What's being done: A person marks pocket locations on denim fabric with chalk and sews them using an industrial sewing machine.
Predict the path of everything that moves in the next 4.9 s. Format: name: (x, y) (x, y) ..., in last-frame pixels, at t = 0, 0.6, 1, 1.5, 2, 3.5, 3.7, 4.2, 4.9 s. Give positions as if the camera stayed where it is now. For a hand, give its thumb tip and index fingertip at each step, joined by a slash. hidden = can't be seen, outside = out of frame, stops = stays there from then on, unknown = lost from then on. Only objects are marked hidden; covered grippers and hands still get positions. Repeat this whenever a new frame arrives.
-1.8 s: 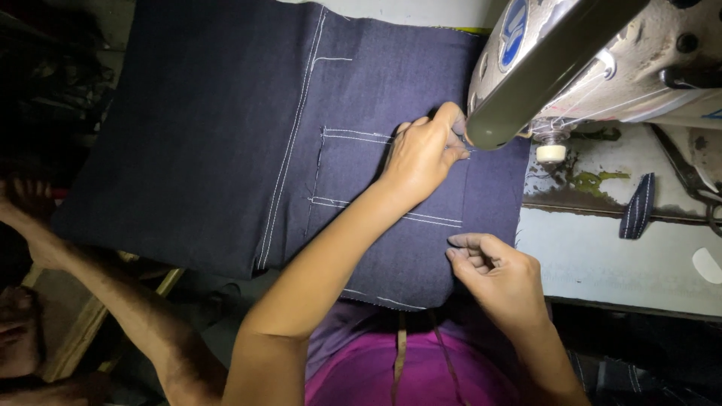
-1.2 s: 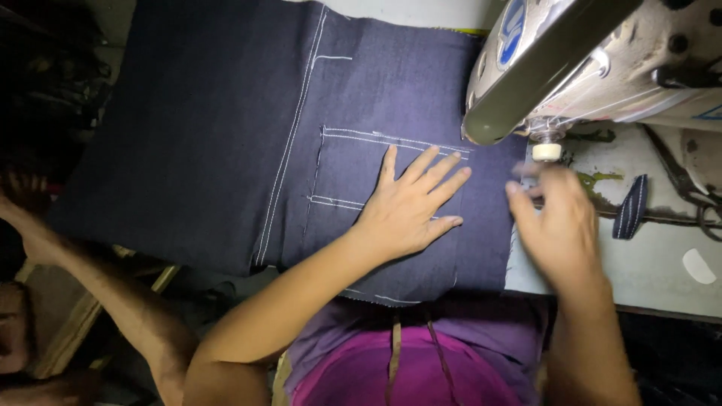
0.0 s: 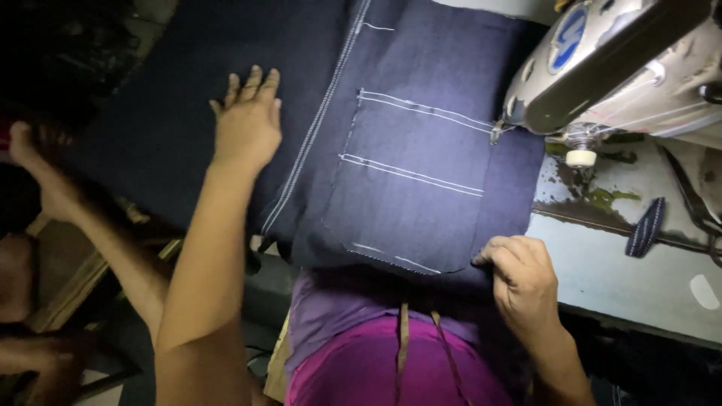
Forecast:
large denim trouser panel with patch pocket: (322, 118) (318, 120) (320, 131) (320, 136) (323, 140) (322, 144) (323, 144) (323, 144) (332, 119)
left hand: (277, 105)/(274, 74) (439, 161)/(430, 113) (458, 208)/(479, 181) (460, 234)/(487, 208) (435, 289)/(443, 287) (435, 280)/(431, 263) (441, 282)/(433, 264) (442, 275)/(432, 271) (460, 231)/(476, 176)
right hand: (503, 254)/(481, 265) (509, 258)/(483, 252) (470, 233)/(491, 219) (458, 270)/(463, 254) (474, 267)/(464, 258) (464, 267)/(464, 260) (467, 261)/(465, 260) (470, 275)/(462, 265) (471, 241)/(474, 220)

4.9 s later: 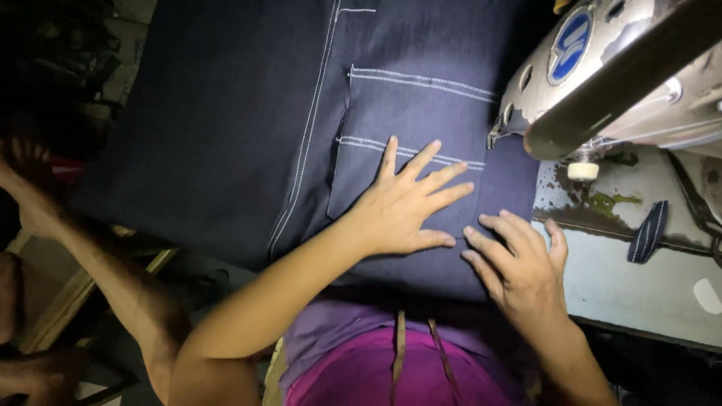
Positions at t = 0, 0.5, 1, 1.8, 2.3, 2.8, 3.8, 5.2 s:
large denim trouser panel with patch pocket: (316, 130) (322, 107) (304, 122) (311, 122) (314, 123) (354, 132) (499, 241) (499, 241)
left hand: (455, 246)/(471, 186) (459, 209)/(476, 153) (247, 157)/(215, 130) (331, 114)/(340, 73) (463, 181)/(469, 174) (476, 204)/(483, 204) (484, 207)/(490, 203) (475, 202)/(485, 200)
right hand: (467, 256)/(470, 234) (476, 217)/(475, 198) (476, 224)/(474, 207) (473, 224)/(472, 207) (475, 224)/(474, 205) (649, 339)/(648, 325) outside outside

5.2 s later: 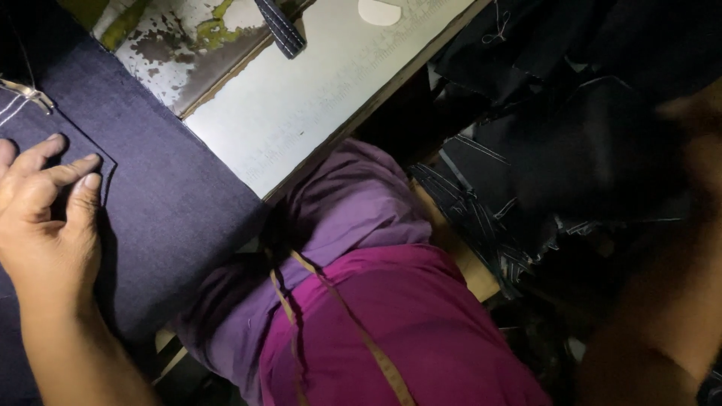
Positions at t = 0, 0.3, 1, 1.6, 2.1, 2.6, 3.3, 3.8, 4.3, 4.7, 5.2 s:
small angled denim pocket piece with white stitching: hidden hidden (510, 166) (545, 148) (158, 255) (52, 268) (25, 283) (19, 303) outside (11, 358) (50, 371)
metal tailor's scissors: outside outside outside outside outside outside outside outside outside (271, 87) (266, 203)
dark denim piece with double white seams: (604, 152) (671, 125) hidden hidden hidden hidden hidden hidden hidden hidden hidden
left hand: (90, 176)/(91, 164) (92, 174)/(94, 163) (89, 174)/(92, 165) (65, 174)/(54, 156) (119, 262)/(169, 261) outside outside outside outside (19, 352)/outside (58, 377)/(17, 326)
right hand: (687, 140)/(676, 122) outside (515, 172)/(514, 160) (561, 140)/(559, 110) (215, 268)/(163, 180) (273, 25)/outside outside unknown

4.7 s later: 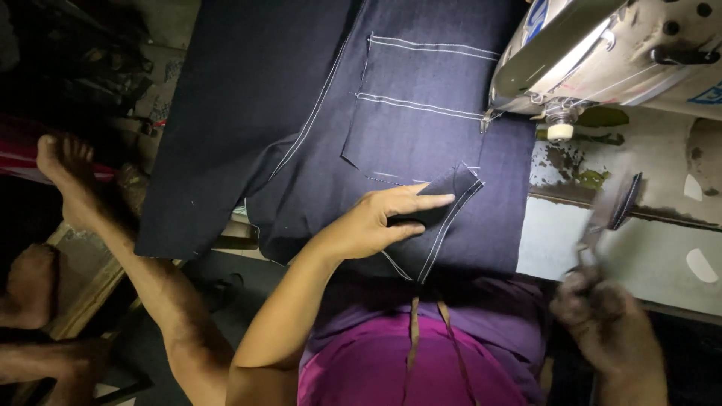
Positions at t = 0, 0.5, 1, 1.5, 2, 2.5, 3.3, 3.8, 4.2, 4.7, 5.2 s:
small angled denim pocket piece with white stitching: (423, 231) (435, 256) (441, 266) (461, 269) (466, 269) (544, 234) (563, 222) (404, 178) (408, 186) (413, 195) (412, 200)
metal tailor's scissors: (596, 237) (506, 276) (510, 288) (531, 302) (535, 295) (642, 241) (575, 299) (576, 312) (493, 303) (480, 285) (483, 285)
narrow stitched denim strip: (627, 201) (627, 201) (627, 201) (627, 201) (627, 201) (649, 197) (701, 184) stops
left hand: (421, 230)/(449, 199) (428, 260)/(463, 231) (429, 270)/(473, 237) (447, 271)/(507, 247) (452, 267)/(517, 247) (543, 222)/(584, 178) (559, 266)/(586, 241) (407, 269)/(411, 245) (457, 210)/(425, 170) (477, 232)/(427, 186) (478, 239)/(426, 192)
right hand: (598, 281)/(582, 262) (508, 325)/(519, 318) (536, 335)/(530, 338) (535, 330)/(538, 340) (539, 337)/(554, 346) (630, 268)/(624, 281) (585, 336)/(571, 346) (576, 359)/(574, 362) (506, 337)/(488, 346) (474, 319)/(464, 322) (488, 319)/(470, 327)

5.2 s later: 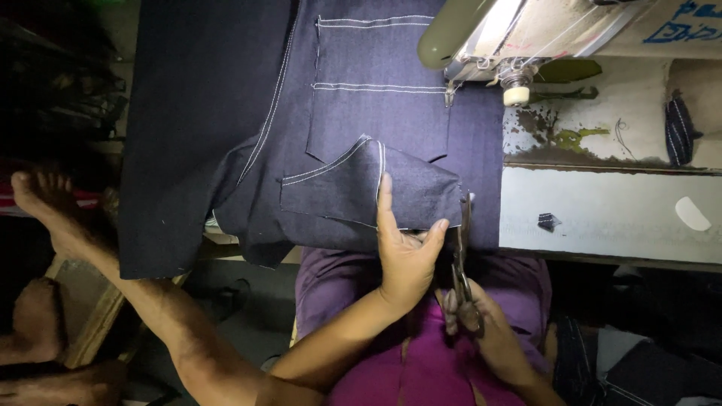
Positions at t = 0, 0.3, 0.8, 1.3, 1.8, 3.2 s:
small angled denim pocket piece with white stitching: (370, 189) (371, 184) (378, 194) (385, 203) (388, 216) (390, 222)
metal tailor's scissors: (463, 265) (460, 269) (465, 260) (472, 260) (475, 262) (480, 265)
left hand: (443, 221)/(385, 179) (437, 220)/(383, 178) (442, 233)/(382, 187) (442, 243)/(388, 197) (442, 261)/(390, 211) (441, 268)/(395, 216)
right hand: (464, 301)/(451, 311) (465, 305)/(453, 316) (457, 307)/(462, 318) (466, 297)/(457, 312) (487, 296)/(458, 308) (479, 304)/(476, 321)

